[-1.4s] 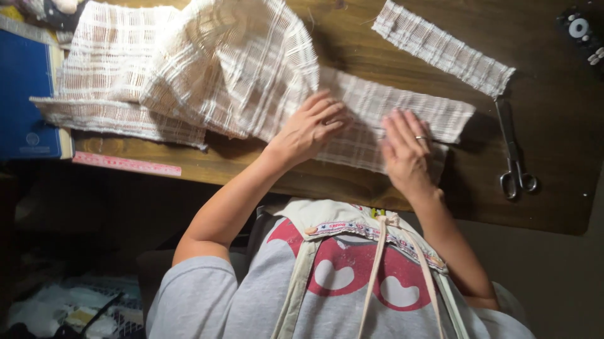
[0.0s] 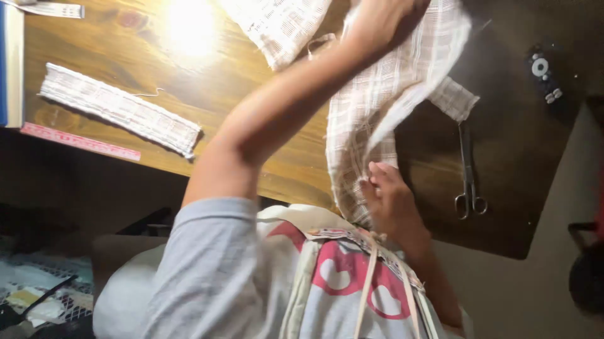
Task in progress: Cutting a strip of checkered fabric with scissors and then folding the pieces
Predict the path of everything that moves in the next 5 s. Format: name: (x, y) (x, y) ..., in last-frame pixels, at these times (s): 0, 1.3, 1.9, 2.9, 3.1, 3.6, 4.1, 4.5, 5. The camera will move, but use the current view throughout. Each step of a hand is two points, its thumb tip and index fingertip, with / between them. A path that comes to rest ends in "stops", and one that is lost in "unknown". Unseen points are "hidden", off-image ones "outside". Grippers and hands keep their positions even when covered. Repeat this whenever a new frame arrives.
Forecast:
large checkered fabric piece: (392, 80) (395, 135) (391, 152) (377, 157) (380, 157) stops
metal scissors: (468, 174) hidden (467, 192) (358, 240) (366, 239) (354, 225) (349, 207) (351, 222) (363, 234)
right hand: (364, 183)/(369, 165) (453, 118)/(479, 110) (456, 233)/(466, 221) (372, 281)/(354, 265) (375, 269)/(350, 264) (355, 242)/(345, 251) (348, 241)/(357, 227) (356, 262)/(352, 245) (354, 272)/(355, 248)

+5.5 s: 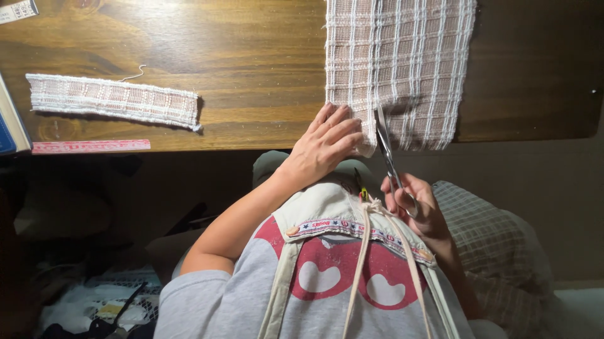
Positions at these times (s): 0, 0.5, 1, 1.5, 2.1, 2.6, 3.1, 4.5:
large checkered fabric piece: (398, 68) (399, 61) (396, 56) (397, 54) (392, 51) (389, 52) (387, 51) (383, 42)
metal scissors: (390, 162) (391, 157) (382, 141) (379, 139) (385, 133) (381, 128) (379, 124) (382, 103)
left hand: (362, 148)/(366, 133) (363, 151)/(366, 134) (360, 154)/(367, 140) (359, 155)/(363, 143) (357, 166)/(366, 159) (357, 175)/(363, 169) (357, 184)/(364, 175) (352, 195)/(359, 191)
right hand: (399, 190)/(383, 187) (399, 186)/(386, 185) (374, 150)/(372, 157) (361, 157)/(367, 163) (374, 138)/(377, 148) (367, 141)/(374, 149) (361, 141)/(371, 149) (366, 112)/(375, 125)

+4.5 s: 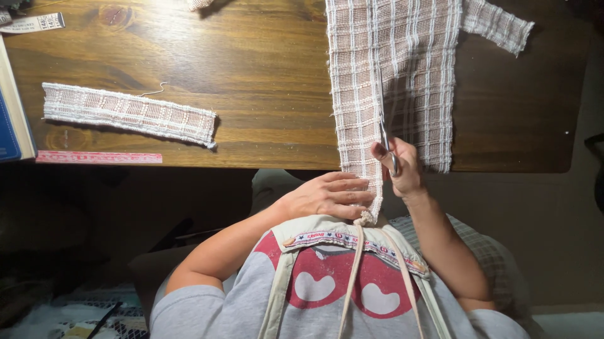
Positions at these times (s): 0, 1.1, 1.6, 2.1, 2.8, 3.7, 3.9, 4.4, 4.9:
large checkered fabric piece: (393, 80) (390, 67) (387, 54) (381, 53) (375, 58) (379, 53) (379, 53) (374, 60) (372, 51)
metal scissors: (384, 132) (380, 117) (378, 97) (374, 119) (367, 122) (365, 123) (368, 120) (364, 120) (367, 112)
left hand: (359, 217)/(365, 213) (367, 164)/(350, 92) (364, 165)/(348, 94) (359, 179)/(345, 113) (353, 118)/(346, 62) (433, 65)/(440, 22) (334, 88)/(314, 37) (340, 128)/(326, 71) (339, 132)/(325, 72)
right hand: (370, 139)/(376, 151) (364, 128)/(375, 140) (366, 106)/(371, 121) (360, 133)/(371, 145) (354, 137)/(364, 148) (353, 140)/(360, 148) (360, 139)/(357, 141) (352, 131)/(358, 141) (354, 126)/(359, 134)

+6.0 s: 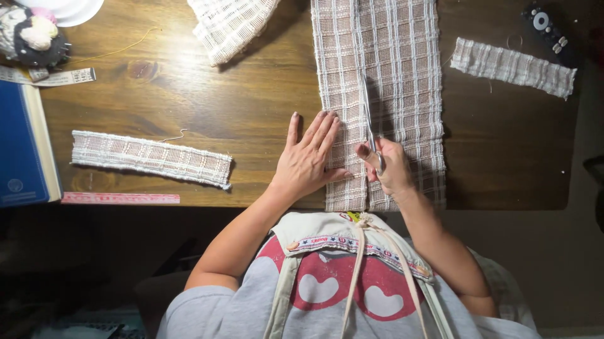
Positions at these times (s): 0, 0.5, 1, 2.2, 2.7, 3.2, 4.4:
large checkered fabric piece: (377, 75) (375, 61) (376, 55) (398, 68) (389, 48) (384, 67) (388, 105)
metal scissors: (370, 127) (369, 112) (368, 106) (394, 172) (391, 172) (396, 176) (388, 164)
left hand: (349, 178)/(339, 121) (348, 178)/(336, 121) (348, 180)/(336, 123) (363, 45)/(335, 30) outside outside (365, 174)/(342, 89)
right hand: (356, 144)/(364, 153) (356, 124)/(361, 132) (356, 119)/(365, 131) (389, 198)/(389, 198) (387, 199)/(392, 202) (393, 204)/(392, 204) (384, 189)/(386, 193)

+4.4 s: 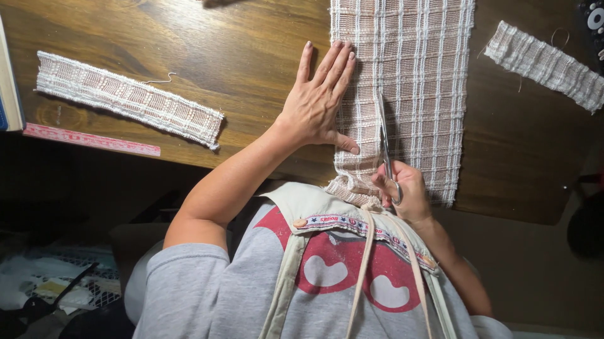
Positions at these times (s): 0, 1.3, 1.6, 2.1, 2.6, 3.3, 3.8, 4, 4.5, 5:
large checkered fabric piece: (401, 85) (399, 55) (398, 45) (398, 39) (398, 20) (399, 7) (400, 4) outside stops
metal scissors: (386, 151) (385, 115) (382, 110) (380, 103) (379, 89) (380, 77) (378, 78) (379, 69) (375, 64) (376, 68)
left hand: (360, 158)/(353, 56) (350, 168)/(354, 61) (349, 169)/(355, 62) (346, 171)/(356, 67) (344, 173)/(358, 68) (338, 176)/(362, 73) (334, 179)/(359, 77) (333, 181)/(362, 81) (329, 182)/(366, 83) (332, 172)/(357, 103)
right hand: (377, 177)/(377, 180) (379, 126)/(377, 139) (374, 124)/(376, 134) (370, 117)/(373, 126) (366, 102)/(374, 115) (367, 82)/(374, 101) (363, 93)/(370, 106) (369, 76)/(367, 88) (356, 74)/(368, 91) (362, 81)/(371, 93)

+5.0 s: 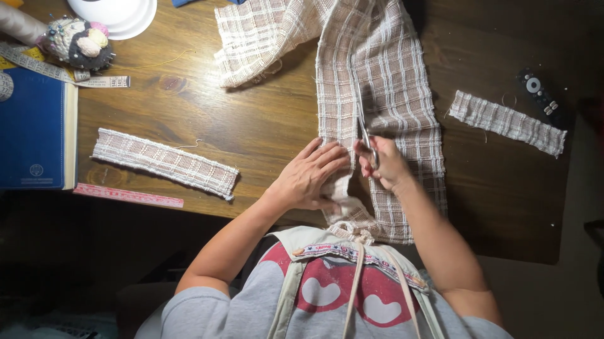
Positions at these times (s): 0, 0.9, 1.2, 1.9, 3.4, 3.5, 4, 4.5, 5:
large checkered fabric piece: (374, 80) (382, 102) (383, 107) (412, 93) (390, 88) (377, 86) (414, 82) (436, 109) (420, 149)
metal scissors: (363, 130) (394, 200) (407, 218) (394, 213) (373, 205) (377, 206) (383, 206) (393, 218) (394, 203)
left hand: (334, 217)/(350, 157) (349, 194)/(355, 170) (253, 65)/(257, 45) outside (440, 7)/outside (411, 1)/outside (487, 17)/outside (408, 134)/(411, 120) (369, 190)/(373, 183)
right hand: (352, 140)/(362, 149) (389, 221)/(395, 225) (399, 235)/(404, 238) (389, 236)/(392, 235) (362, 223)/(370, 227) (364, 226)/(368, 231) (369, 222)/(377, 234) (383, 227)/(380, 224) (394, 215)/(378, 223)

